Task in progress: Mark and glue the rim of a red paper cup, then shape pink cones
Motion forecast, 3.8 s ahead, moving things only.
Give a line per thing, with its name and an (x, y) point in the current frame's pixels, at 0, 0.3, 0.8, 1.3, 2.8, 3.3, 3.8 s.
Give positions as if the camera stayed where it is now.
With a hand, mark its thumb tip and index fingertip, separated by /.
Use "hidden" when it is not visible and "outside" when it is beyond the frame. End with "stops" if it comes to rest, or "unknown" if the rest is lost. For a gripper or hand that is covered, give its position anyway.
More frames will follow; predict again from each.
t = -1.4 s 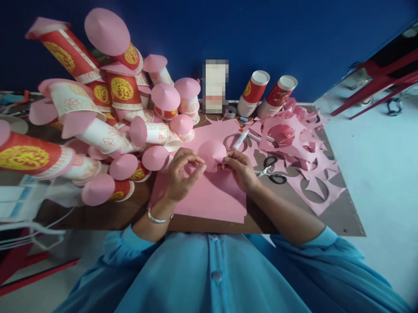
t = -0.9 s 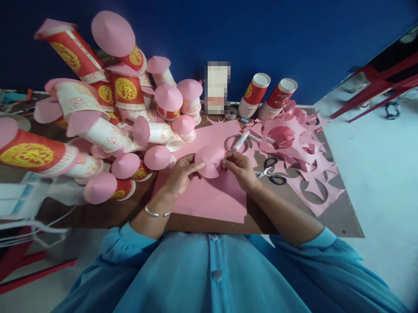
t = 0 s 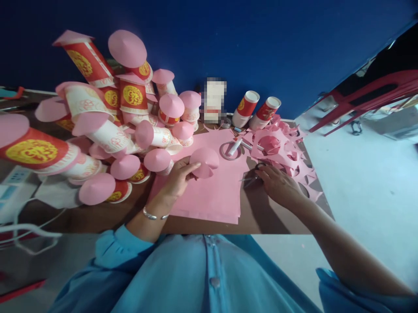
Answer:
black-handled scissors: (255, 177) (256, 176) (260, 176) (256, 192) (225, 185) stops
left hand: (201, 162)/(200, 166) (198, 161)/(191, 165) (199, 161)/(198, 165) (201, 161)/(201, 165) stops
right hand: (267, 180)/(255, 172) (270, 177)/(255, 171) (266, 179)/(256, 172) (254, 195)/(246, 186) (225, 190)/(218, 186) stops

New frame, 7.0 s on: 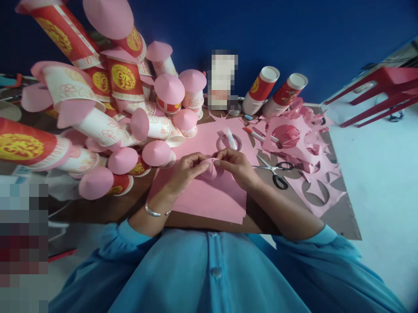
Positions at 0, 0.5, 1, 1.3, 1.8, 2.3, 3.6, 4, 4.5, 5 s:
left hand: (212, 162)/(207, 168) (213, 163)/(209, 169) (215, 163)/(210, 169) (214, 165)/(210, 169) (210, 164)/(206, 166) (210, 165)/(206, 169) (210, 163)/(208, 162) (214, 169)/(205, 152) (213, 172)/(208, 153) (212, 174)/(208, 152)
right hand: (212, 162)/(218, 163) (213, 165)/(216, 155) (212, 167)/(213, 155) (210, 171)/(212, 156) (212, 163)/(216, 167) (213, 165)/(217, 168) (220, 156)/(221, 162) (214, 160)/(216, 165) (214, 161)/(216, 166) (217, 158)/(220, 164)

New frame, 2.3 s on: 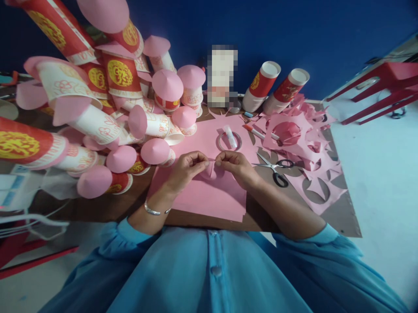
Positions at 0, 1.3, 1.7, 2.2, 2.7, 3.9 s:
left hand: (210, 163)/(205, 167) (209, 161)/(208, 160) (213, 167)/(205, 150) (213, 171)/(207, 151) (211, 172)/(207, 150) (214, 169)/(208, 153)
right hand: (212, 163)/(216, 166) (220, 154)/(220, 160) (214, 158)/(216, 163) (214, 159)/(216, 164) (217, 156)/(220, 162) (213, 158)/(215, 165)

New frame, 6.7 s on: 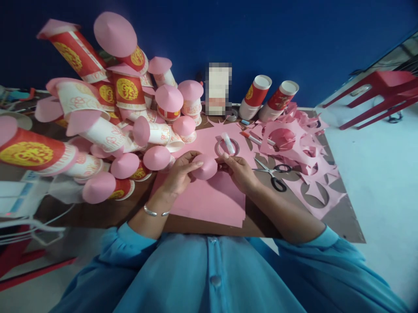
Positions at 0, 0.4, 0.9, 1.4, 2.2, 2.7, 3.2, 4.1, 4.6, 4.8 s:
pink paper cone: (204, 167) (209, 163) (209, 165) (207, 162) (208, 163) (207, 164) (210, 165) (183, 182) (150, 190) (148, 190)
left hand: (204, 161)/(201, 158) (206, 161)/(204, 160) (207, 164)/(207, 164) (205, 160)/(206, 160) (204, 161)/(201, 162) (203, 159)/(198, 163) (203, 159)/(198, 166) (177, 189)/(173, 184) (145, 198)/(143, 193) (143, 201)/(138, 192)
right hand: (222, 154)/(214, 164) (216, 163)/(220, 169) (211, 171)/(215, 171) (216, 162)/(218, 168) (217, 160)/(220, 170) (221, 155)/(215, 163) (216, 160)/(220, 167) (214, 165)/(212, 159) (205, 174)/(206, 169) (204, 175)/(205, 171)

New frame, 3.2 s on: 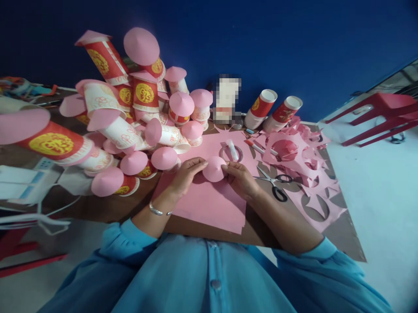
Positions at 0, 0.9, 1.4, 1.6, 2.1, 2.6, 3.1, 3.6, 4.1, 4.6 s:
pink paper cone: (214, 169) (188, 182) (156, 187) stops
white glue stick: (233, 150) (233, 150) (233, 150) (233, 150) (233, 150) (233, 150) (230, 150) (251, 152) (256, 155) (256, 155)
clear tape ring: (231, 155) (231, 155) (231, 155) (231, 155) (231, 155) (231, 155) (227, 153) (248, 156) (252, 158) (252, 158)
left hand: (209, 162)/(203, 169) (182, 189)/(178, 184) (150, 195)/(147, 191) (147, 199)/(143, 189) (142, 199)/(143, 193) (197, 194)/(204, 191) (217, 169)/(221, 167) (214, 168)/(218, 168) (245, 143)/(254, 134) (246, 137)/(257, 124)
right hand: (221, 164)/(224, 172) (218, 169)/(217, 163) (210, 177)/(210, 172) (208, 178)/(209, 174) (207, 181)/(207, 177) (214, 171)/(211, 172) (229, 159)/(226, 152) (253, 160)/(248, 156) (263, 103)/(262, 88) (263, 101)/(258, 89)

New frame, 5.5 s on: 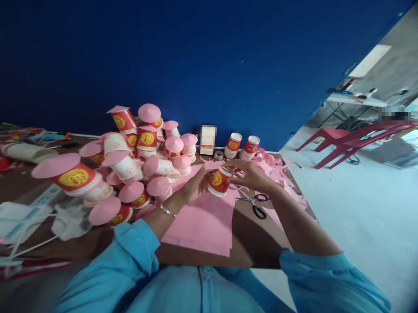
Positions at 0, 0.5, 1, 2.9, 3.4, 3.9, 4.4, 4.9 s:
red paper cup: (219, 181) (204, 180) hidden (204, 179) (210, 185) (207, 187) stops
white marker with red cap: (236, 173) (236, 173) (236, 173) (236, 173) (238, 171) (246, 166) (233, 171) (205, 184)
left hand: (207, 167)/(221, 174) (207, 184)/(206, 178) unknown
right hand: (225, 177)/(221, 165) (240, 175)/(239, 173) (240, 178)/(240, 178) (243, 176)/(240, 177) (246, 176)/(245, 175) (248, 172)/(247, 172) (235, 175)/(233, 175) (216, 184)/(212, 183)

